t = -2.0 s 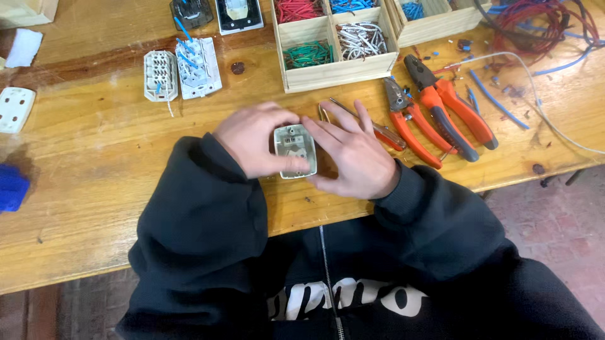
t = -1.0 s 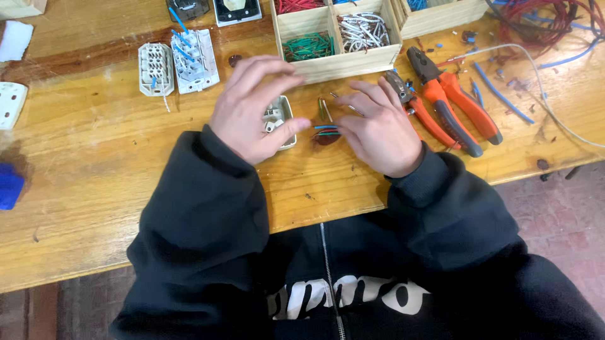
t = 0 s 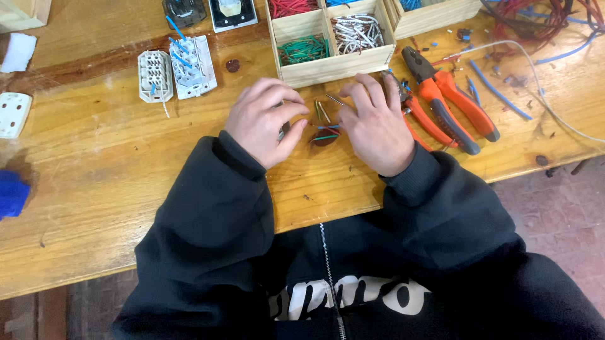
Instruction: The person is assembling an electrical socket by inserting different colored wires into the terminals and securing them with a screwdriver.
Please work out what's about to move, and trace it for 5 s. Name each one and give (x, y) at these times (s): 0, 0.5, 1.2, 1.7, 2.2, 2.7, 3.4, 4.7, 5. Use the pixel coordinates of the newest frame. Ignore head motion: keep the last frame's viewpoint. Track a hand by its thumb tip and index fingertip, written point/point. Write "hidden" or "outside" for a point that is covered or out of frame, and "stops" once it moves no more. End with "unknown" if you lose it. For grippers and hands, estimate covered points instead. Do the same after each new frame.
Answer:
left hand: (302, 120)/(303, 115) (306, 123)/(307, 115) (323, 125)/(319, 126) (318, 116)/(322, 117) (319, 120)/(320, 121) (322, 126)/(320, 118) (320, 125)/(323, 131) (324, 119)/(326, 124) (322, 120)/(323, 126)
right hand: (344, 123)/(346, 120) (338, 110)/(345, 111) (324, 120)/(326, 120) (332, 125)/(328, 123) (330, 127)/(327, 126) (334, 123)/(327, 125) (327, 127)/(328, 127) (330, 124)/(329, 124) (332, 124)/(330, 123)

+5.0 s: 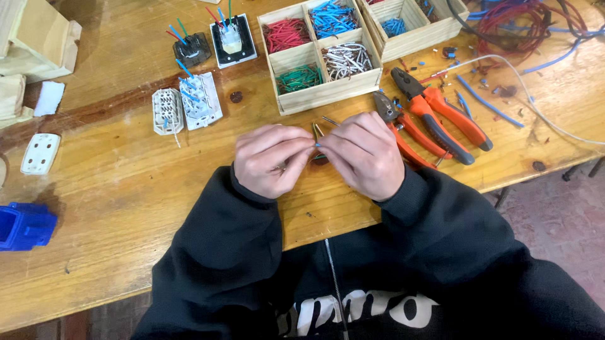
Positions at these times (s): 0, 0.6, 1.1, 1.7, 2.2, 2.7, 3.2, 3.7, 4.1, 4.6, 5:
white plastic socket housing: (277, 162) (277, 162) (277, 162) (277, 162) (277, 162) (277, 162) (277, 162) (282, 135) (282, 140) (271, 142) (263, 137)
left hand: (312, 141)/(314, 147) (312, 148)/(314, 154) (316, 145)/(318, 145) (313, 147)/(313, 157) (311, 146)/(313, 154) (277, 128)/(282, 131) (291, 173)/(272, 113) (286, 164)/(289, 101) (292, 157)/(292, 106) (300, 166)/(279, 92) (292, 162)/(278, 92)
right hand: (322, 145)/(320, 144) (323, 149)/(318, 148) (325, 148)/(320, 149) (319, 152)/(319, 153) (321, 146)/(320, 148) (330, 134)/(323, 136) (334, 144)/(334, 147) (334, 157)/(335, 89) (315, 149)/(313, 128) (327, 136)/(324, 133) (337, 129)/(335, 130)

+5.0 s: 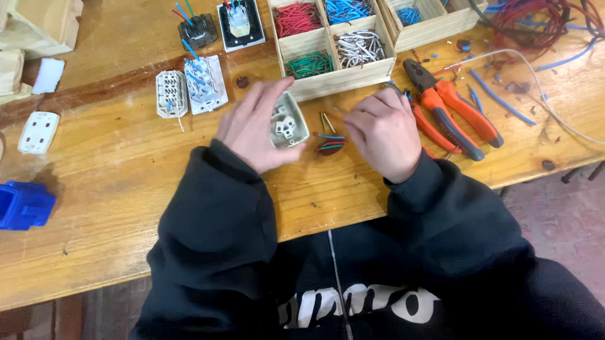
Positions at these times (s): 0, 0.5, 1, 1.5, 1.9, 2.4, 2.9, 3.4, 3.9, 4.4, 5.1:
white plastic socket housing: (286, 121) (282, 135) (285, 141) stops
short blue wire: (332, 137) (323, 136) (328, 136) (326, 138) (320, 133) (318, 128) (325, 141) (328, 143) (329, 139) stops
left hand: (304, 152)/(294, 77) (298, 160)/(296, 105) (296, 169)/(296, 99) (301, 176)/(294, 92) (309, 152)/(305, 105) (305, 130)/(307, 123) (317, 138)/(318, 143) (320, 140)/(322, 146) (319, 136)/(321, 140) (322, 134)/(324, 138) (321, 138)/(320, 134)
right hand: (350, 119)/(348, 120) (337, 132)/(331, 135) (342, 128)/(338, 133) (339, 138)/(342, 139) (332, 128)/(336, 129) (333, 126)/(332, 127) (325, 139)/(325, 139) (326, 136)/(329, 141) stops

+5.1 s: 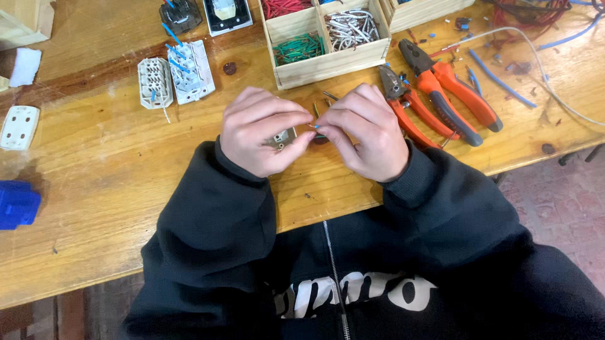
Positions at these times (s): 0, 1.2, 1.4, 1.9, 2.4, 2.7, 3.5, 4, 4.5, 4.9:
white plastic socket housing: (276, 133) (276, 133) (276, 133) (276, 133) (276, 133) (276, 133) (276, 133) (276, 121) (289, 124) (292, 129)
short blue wire: (317, 126) (318, 124) (318, 124) (317, 137) (313, 139) (316, 129) (314, 128) (312, 130) (319, 134) (317, 135)
left hand: (312, 126)/(310, 122) (307, 124)/(310, 129) (310, 128)/(310, 127) (310, 132)/(315, 138) (307, 140)/(306, 141) (299, 136)/(300, 136) (293, 158)/(281, 97) (290, 156)/(278, 115) (295, 162)/(300, 112) (297, 163)/(303, 120)
right hand: (319, 122)/(318, 126) (321, 122)/(321, 125) (323, 121)/(321, 125) (317, 132)/(317, 135) (316, 137)/(316, 141) (321, 124)/(322, 122) (322, 126)/(323, 128) (320, 129)/(321, 131) stops

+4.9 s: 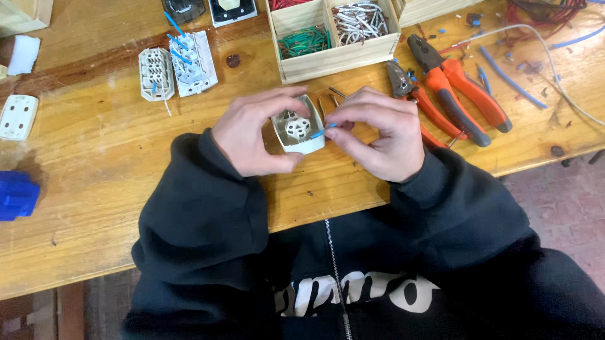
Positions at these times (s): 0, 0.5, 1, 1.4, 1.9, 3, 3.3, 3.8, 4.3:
white plastic socket housing: (297, 124) (297, 124) (298, 123) (298, 123) (272, 92) (293, 110) (295, 110) (281, 106) (268, 104)
short blue wire: (322, 130) (319, 136) (316, 137) (314, 140) (308, 167) (311, 161) stops
orange-handled screwdriver: (367, 111) (367, 111) (367, 111) (367, 111) (367, 111) (376, 128) (377, 127) (353, 124) (339, 123)
left hand: (300, 158)/(307, 115) (300, 156)/(308, 117) (302, 157)/(308, 115) (304, 158)/(308, 117) (281, 116)/(284, 70) (294, 142)/(281, 74) (287, 142)/(296, 71) (274, 123)/(294, 71) (241, 87)/(283, 74)
right hand: (325, 126)/(325, 122) (322, 132)/(321, 130) (320, 133)/(322, 138) (319, 134)/(320, 140) (311, 161)/(317, 160) (401, 112)/(389, 117) (402, 114)/(397, 125) (367, 122)/(374, 121) (342, 126)/(347, 112)

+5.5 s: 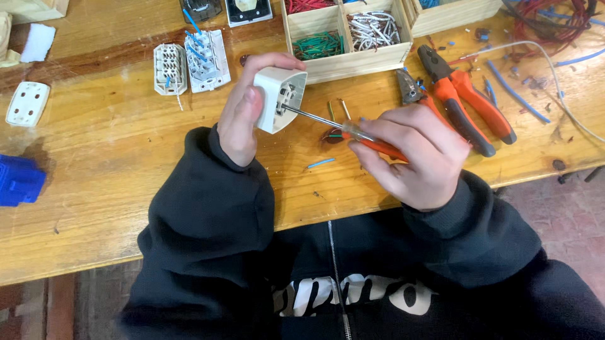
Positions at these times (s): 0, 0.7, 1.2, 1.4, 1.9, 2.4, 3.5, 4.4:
orange-handled screwdriver: (348, 130) (350, 126) (349, 132) (351, 131) (352, 132) (353, 127) (361, 123) (361, 124)
left hand: (253, 88)/(293, 66) (251, 89)/(291, 65) (260, 89)/(298, 68) (264, 92)/(302, 70) stops
right hand: (354, 135)/(364, 123) (357, 136)/(367, 112) (351, 137)/(362, 115) (357, 140)/(354, 122) (349, 148)/(357, 115) (352, 143)/(370, 106) (370, 133)/(380, 104) (369, 134)/(380, 121)

